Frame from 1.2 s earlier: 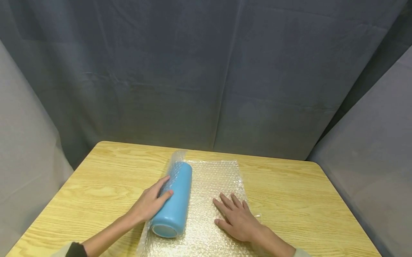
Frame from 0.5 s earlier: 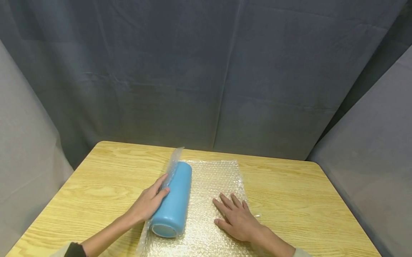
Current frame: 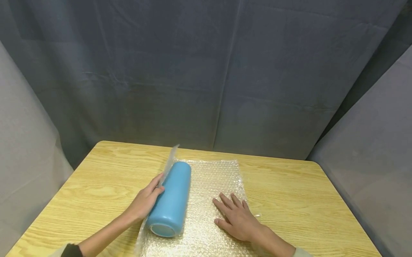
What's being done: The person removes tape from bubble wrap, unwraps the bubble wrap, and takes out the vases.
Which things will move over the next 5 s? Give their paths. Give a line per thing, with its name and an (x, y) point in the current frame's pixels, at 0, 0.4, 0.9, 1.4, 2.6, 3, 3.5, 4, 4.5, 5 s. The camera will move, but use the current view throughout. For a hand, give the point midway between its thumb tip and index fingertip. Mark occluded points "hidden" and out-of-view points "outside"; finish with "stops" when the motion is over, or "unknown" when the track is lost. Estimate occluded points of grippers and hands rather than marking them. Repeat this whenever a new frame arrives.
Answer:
left hand: (170, 177) (167, 176) (162, 177) (157, 178) (150, 183) (149, 182) (148, 181) (154, 180) (162, 180) (166, 178)

